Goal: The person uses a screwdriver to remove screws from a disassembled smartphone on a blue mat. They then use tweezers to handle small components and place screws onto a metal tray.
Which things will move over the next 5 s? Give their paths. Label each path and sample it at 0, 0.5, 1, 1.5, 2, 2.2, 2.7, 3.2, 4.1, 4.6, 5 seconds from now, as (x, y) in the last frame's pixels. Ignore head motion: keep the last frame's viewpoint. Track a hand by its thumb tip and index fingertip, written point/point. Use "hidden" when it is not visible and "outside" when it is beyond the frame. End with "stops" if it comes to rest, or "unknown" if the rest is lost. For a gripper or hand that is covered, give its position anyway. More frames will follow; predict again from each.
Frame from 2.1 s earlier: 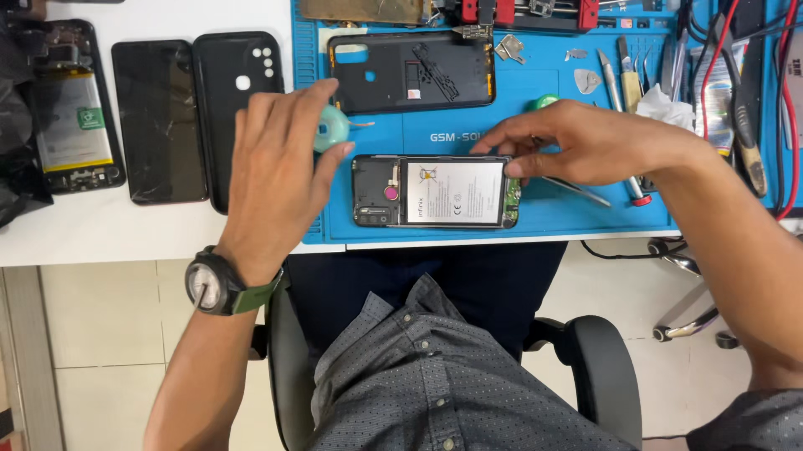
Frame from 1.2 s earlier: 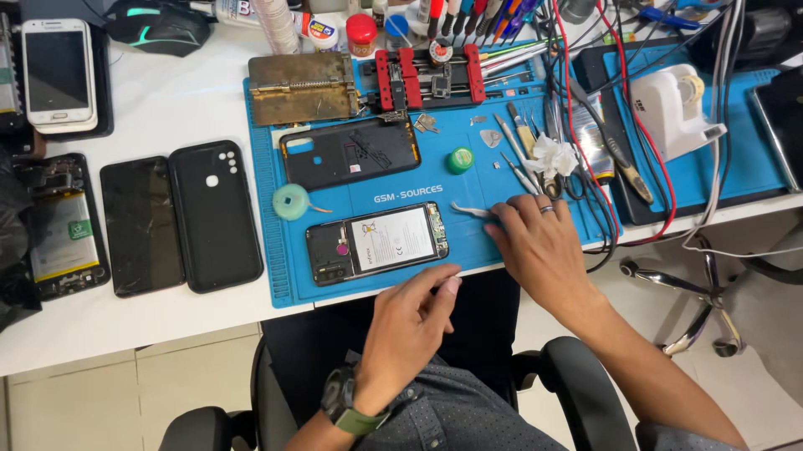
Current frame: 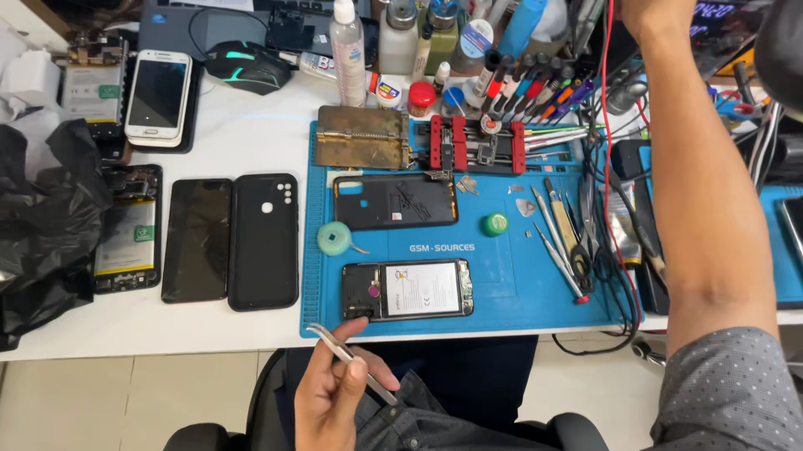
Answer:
curved silver tweezers: (354, 362) (375, 319) (445, 300) (462, 297) (463, 287) (461, 282) stops
green-grip soldering iron: hidden hidden (571, 339) (540, 326) (538, 330) (537, 335) (538, 346) (532, 347) stops
left hand: (360, 352)/(365, 321) (375, 347)/(373, 303) (424, 317)/(445, 302) (447, 316)/(455, 308) (448, 303)/(455, 299) (438, 297)/(454, 294) (449, 295)/(453, 290) stops

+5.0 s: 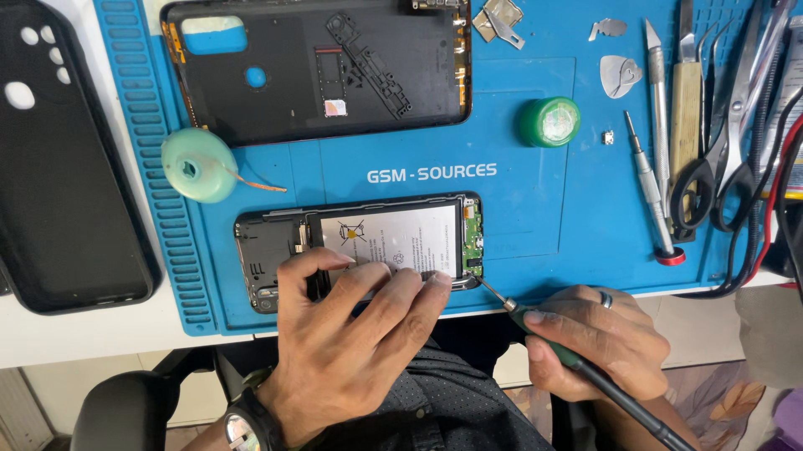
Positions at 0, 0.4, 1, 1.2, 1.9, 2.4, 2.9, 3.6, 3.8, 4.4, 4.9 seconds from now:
curved silver tweezers: (453, 282) (453, 283) (441, 294) (430, 299) (432, 299) (421, 303) (421, 302) (423, 298) (436, 293) (452, 279) (454, 277)
green-grip soldering iron: (561, 351) (571, 348) (601, 327) (573, 306) (664, 211) outside outside (574, 2) (639, 349) (557, 353) (555, 351)
left hand: (435, 297)/(439, 280) (429, 299)/(438, 279) (412, 291)/(425, 290) (397, 296)/(414, 294) (395, 291)/(415, 291) (399, 296)/(401, 296) (398, 296)/(401, 294) (403, 293)/(403, 298) (405, 293)/(420, 287) (431, 285)/(441, 280) (416, 285)/(442, 277)
right hand: (531, 336)/(537, 316) (551, 340)/(556, 317) (565, 303)/(587, 282) (530, 292)/(563, 264) (587, 174)/(634, 150) outside outside (446, 13)/outside (585, 324)/(595, 292) (525, 346)/(521, 329) (522, 342)/(523, 324)

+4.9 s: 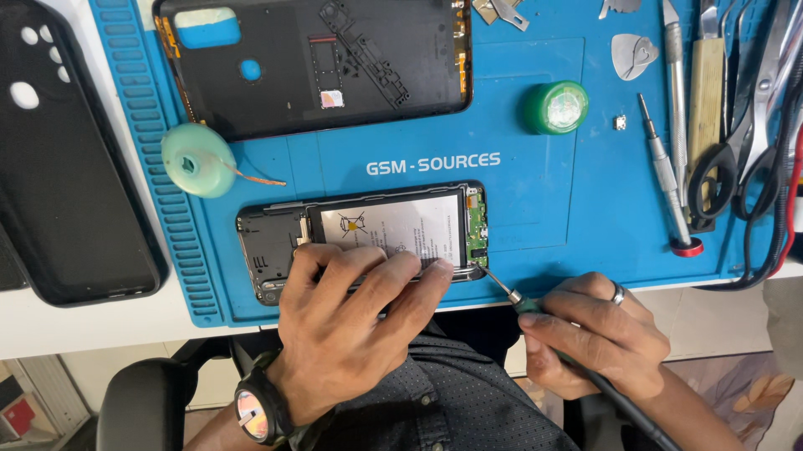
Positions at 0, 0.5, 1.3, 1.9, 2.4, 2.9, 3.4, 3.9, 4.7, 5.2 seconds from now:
green-grip soldering iron: (563, 345) (563, 344) (563, 344) (565, 345) (597, 343) (595, 343) (589, 341) (569, 341) stops
right hand: (529, 335)/(530, 316) (527, 334)/(527, 314) (526, 336)/(526, 315) (530, 334)/(529, 316) (567, 332)/(577, 311) (568, 331)/(578, 310) (562, 333)/(568, 311) (538, 333)/(535, 313) (534, 328)/(525, 314) (534, 333)/(532, 310)

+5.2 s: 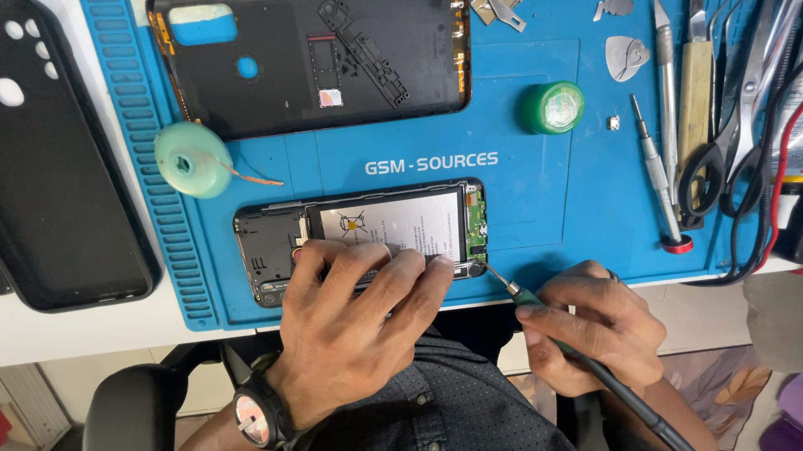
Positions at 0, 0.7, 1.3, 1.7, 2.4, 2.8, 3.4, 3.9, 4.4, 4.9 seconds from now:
left hand: (421, 277)/(442, 265) (429, 279)/(443, 264) (431, 278)/(444, 266) (428, 277)/(443, 265) (425, 277)/(443, 266) (422, 278)/(442, 266) (425, 276)/(443, 267) (427, 280)/(444, 264) (438, 277)/(444, 266) (434, 280)/(446, 263)

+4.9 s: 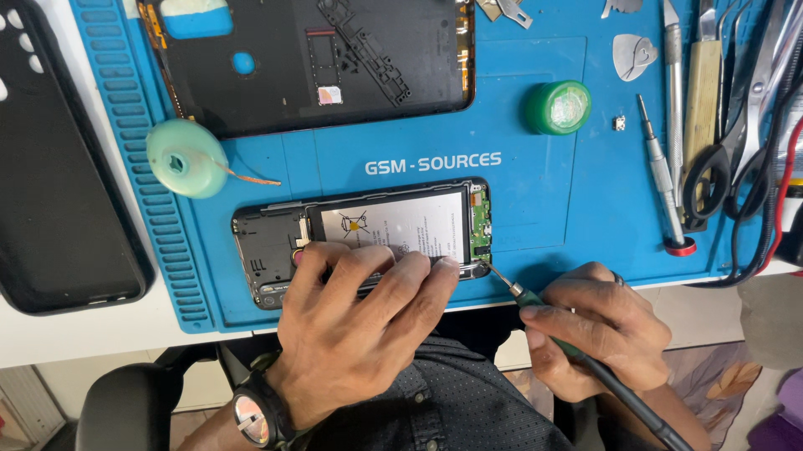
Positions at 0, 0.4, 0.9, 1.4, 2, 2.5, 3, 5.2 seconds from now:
curved silver tweezers: (462, 267) (461, 267) (461, 267) (462, 267) (462, 267) (461, 268) (458, 268) (653, 202)
green-grip soldering iron: (566, 340) (568, 340) (565, 339) (567, 340) (686, 332) (676, 334) (666, 321) hidden
left hand: (436, 284)/(448, 266) (437, 283)/(447, 267) (434, 285)/(446, 268) (435, 287)/(447, 268) (444, 282)/(445, 268) (445, 282)/(446, 268) (436, 278)/(443, 268) (695, 296)/(716, 220)
right hand: (536, 328)/(530, 311) (540, 328)/(537, 309) (537, 328)/(534, 310) (536, 328)/(535, 310) (690, 331)/(703, 301) (666, 323)/(677, 301) (658, 312)/(662, 288) outside

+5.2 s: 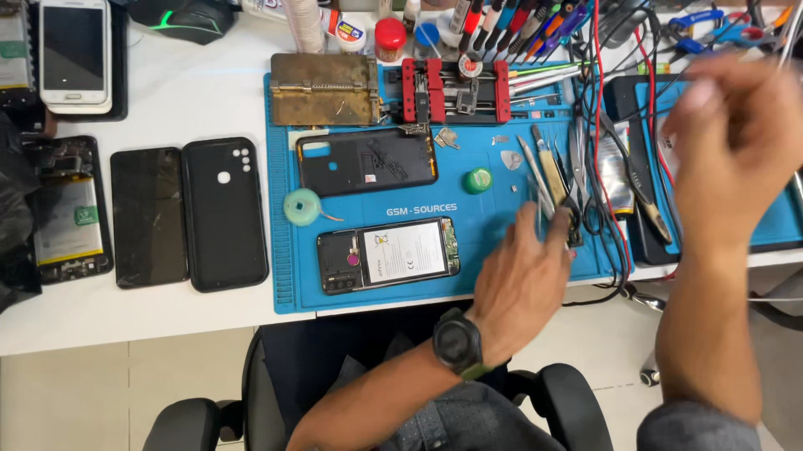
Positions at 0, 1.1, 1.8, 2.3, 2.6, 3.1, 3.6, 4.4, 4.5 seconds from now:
curved silver tweezers: (540, 215) (526, 194) stops
small black plastic cover strip: (383, 158) (383, 158) (383, 158) (462, 171) (508, 258) (446, 256) stops
left hand: (563, 249)/(557, 209) (425, 277)/(423, 220) (406, 286)/(400, 234) (429, 293)/(409, 261) (438, 287)/(428, 267) (447, 288)/(430, 274) (441, 282)/(436, 278) (444, 273)/(440, 270) (437, 265)/(440, 272)
right hand: (709, 70)/(697, 63) (458, 255)/(455, 241) (403, 162)/(399, 129) (469, 173)/(467, 169) (525, 241)/(515, 233) (454, 262)/(450, 240) (449, 255)/(445, 236) (449, 257)/(446, 228) (451, 257)/(448, 230)

